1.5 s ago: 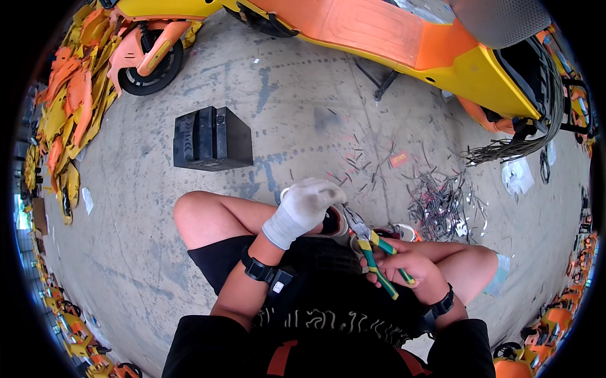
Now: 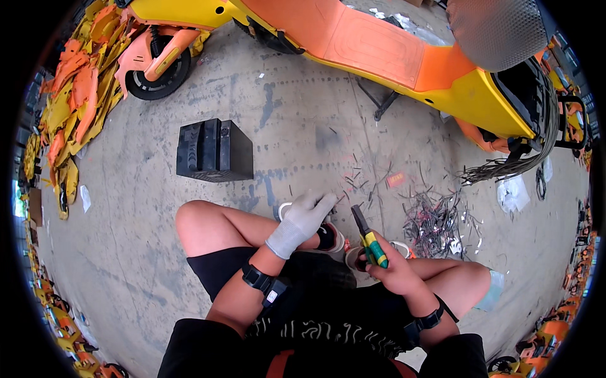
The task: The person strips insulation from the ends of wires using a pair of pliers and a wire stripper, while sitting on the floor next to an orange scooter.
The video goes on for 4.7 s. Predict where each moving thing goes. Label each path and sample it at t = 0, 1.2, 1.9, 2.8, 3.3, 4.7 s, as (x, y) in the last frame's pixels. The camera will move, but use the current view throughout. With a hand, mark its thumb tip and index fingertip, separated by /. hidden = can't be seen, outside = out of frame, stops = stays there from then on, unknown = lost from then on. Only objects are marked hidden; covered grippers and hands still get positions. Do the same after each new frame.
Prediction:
pliers with green and yellow handles: (369, 237) (352, 252) (353, 258) (359, 262) (362, 248) (365, 251)
left hand: (332, 198)/(331, 207) (331, 221)/(331, 219) (331, 232)/(333, 228) (336, 210)/(337, 225) (334, 201)/(334, 216) (337, 212)/(339, 221)
right hand: (367, 270)/(366, 234) (373, 272)/(357, 243) (377, 277)/(358, 247) (369, 286)/(355, 252) (373, 272)/(365, 237) (378, 272)/(367, 239)

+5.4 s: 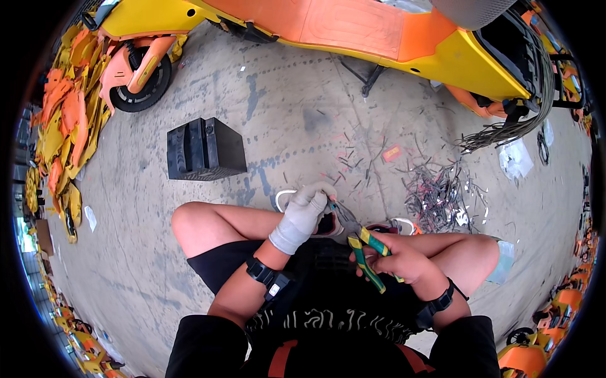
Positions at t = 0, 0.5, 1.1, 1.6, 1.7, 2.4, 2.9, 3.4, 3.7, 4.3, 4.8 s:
pliers with green and yellow handles: (360, 240) (366, 221) (363, 221) (363, 222) stops
short thin wire piece: (331, 200) (339, 198) (334, 188) (337, 193) (337, 193) (338, 195) (339, 192) stops
left hand: (323, 193)/(333, 198) (333, 202)/(336, 200) (333, 198)/(331, 192) (334, 201)/(332, 192) (335, 201)/(332, 192) (337, 203)/(334, 196) (336, 199)/(338, 198) (337, 197)/(335, 193) (337, 199)/(334, 192) (337, 197)/(338, 198) (337, 195)/(342, 207)
right hand: (376, 270)/(353, 239) (378, 251)/(366, 215) (377, 249)/(367, 211) (374, 250)/(365, 212) (374, 250)/(365, 212) (374, 252)/(365, 216) (378, 249)/(367, 213) (371, 256)/(361, 216) stops

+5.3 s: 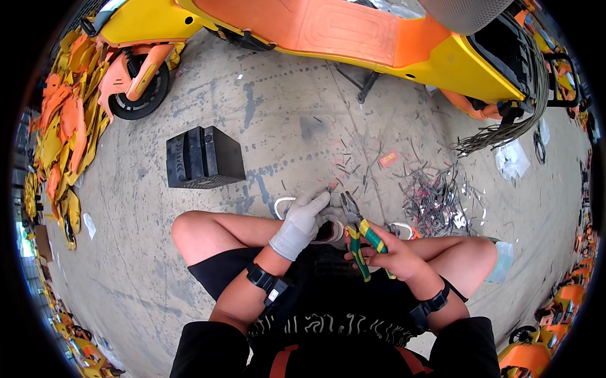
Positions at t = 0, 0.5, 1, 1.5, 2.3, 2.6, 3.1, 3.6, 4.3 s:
pliers with green and yellow handles: (360, 232) (354, 235) (352, 237) stops
left hand: (325, 193)/(334, 185) (321, 190)/(327, 184) (327, 196)/(331, 192) (331, 201)/(335, 201) (332, 202)/(336, 205) (334, 203)/(336, 206) (331, 202)/(335, 205) (332, 203)/(336, 207) (335, 205)/(334, 203)

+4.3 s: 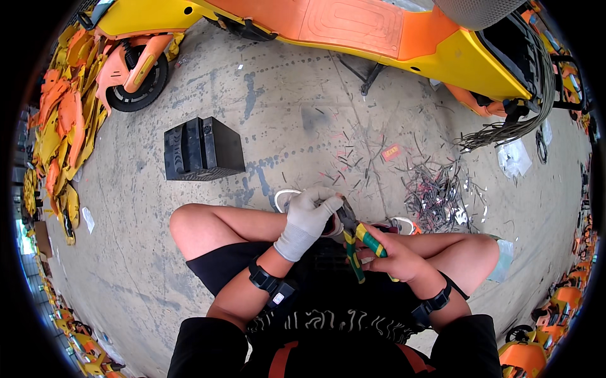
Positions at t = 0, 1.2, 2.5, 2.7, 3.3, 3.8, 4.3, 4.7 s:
pliers with green and yellow handles: (356, 236) (364, 213) (340, 205) (337, 205) (333, 200) (339, 199) (355, 193) (370, 192)
left hand: (338, 199)/(337, 197) (363, 230)/(355, 205) (355, 209)/(345, 203) (351, 219)/(341, 204) (359, 216)/(352, 203) (358, 214)/(354, 211) (373, 212)/(359, 210) (376, 214)/(355, 192)
right hand: (369, 270)/(355, 223) (356, 253)/(353, 232) (344, 240)/(365, 201) (343, 238)/(360, 203) (340, 230)/(351, 215) (346, 225)/(357, 220) (348, 227)/(345, 222) (351, 225)/(346, 219)

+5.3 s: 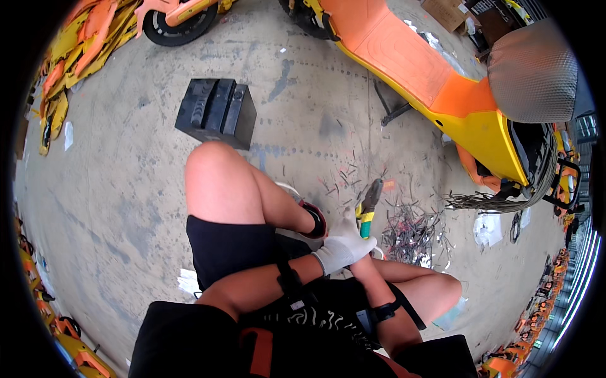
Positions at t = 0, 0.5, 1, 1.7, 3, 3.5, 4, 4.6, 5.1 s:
pliers with green and yellow handles: (365, 215) (340, 226) (340, 223) (360, 213) (356, 216) stops
short thin wire piece: hidden hidden hidden (348, 195) (341, 200) (340, 203) (340, 204) (340, 206) (345, 200)
left hand: (369, 236)/(353, 210) (343, 178)/(355, 187) (339, 181)/(344, 181) (347, 197)/(347, 189) (351, 204)/(346, 196) stops
right hand: (338, 242)/(338, 231) (336, 278)/(313, 257) (344, 277)/(327, 228) (352, 271)/(349, 217) (345, 263)/(340, 236) (349, 263)/(344, 240) (350, 264)/(345, 236) (345, 264)/(338, 245) (345, 258)/(341, 241)

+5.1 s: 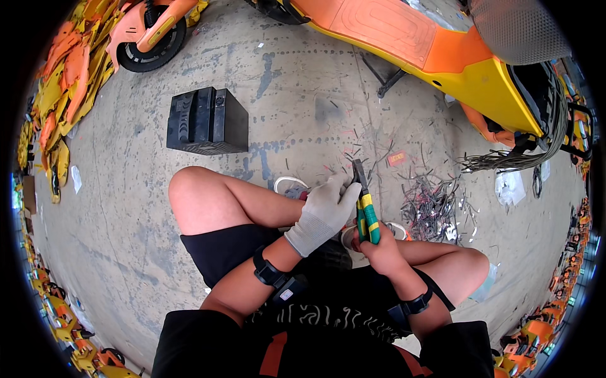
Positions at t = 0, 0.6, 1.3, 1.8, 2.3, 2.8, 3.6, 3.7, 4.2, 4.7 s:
pliers with green and yellow handles: (365, 201) (361, 205) (357, 210) (354, 220) (365, 274) (359, 258) (360, 262) (361, 262) (345, 217) (352, 218)
short thin wire piece: (349, 184) (344, 184) (347, 189) (338, 201) hidden hidden hidden hidden (329, 196) (336, 197)
left hand: (353, 187)/(347, 184) (340, 193)/(337, 187) (350, 196)/(344, 187) (347, 208)/(335, 208) (337, 282)/(319, 277) (342, 256)/(332, 252) (320, 250)/(325, 246) (322, 251)/(323, 247) (332, 204)/(326, 194) (339, 205)/(336, 204)
right hand: (360, 245)/(353, 227) (365, 244)/(358, 225) (356, 254)/(354, 243) (361, 262)/(356, 243) (397, 305)/(378, 276) (384, 303)/(373, 293) (385, 308)/(374, 298) (389, 308)/(376, 299) (351, 274)/(339, 237) (354, 272)/(345, 238)

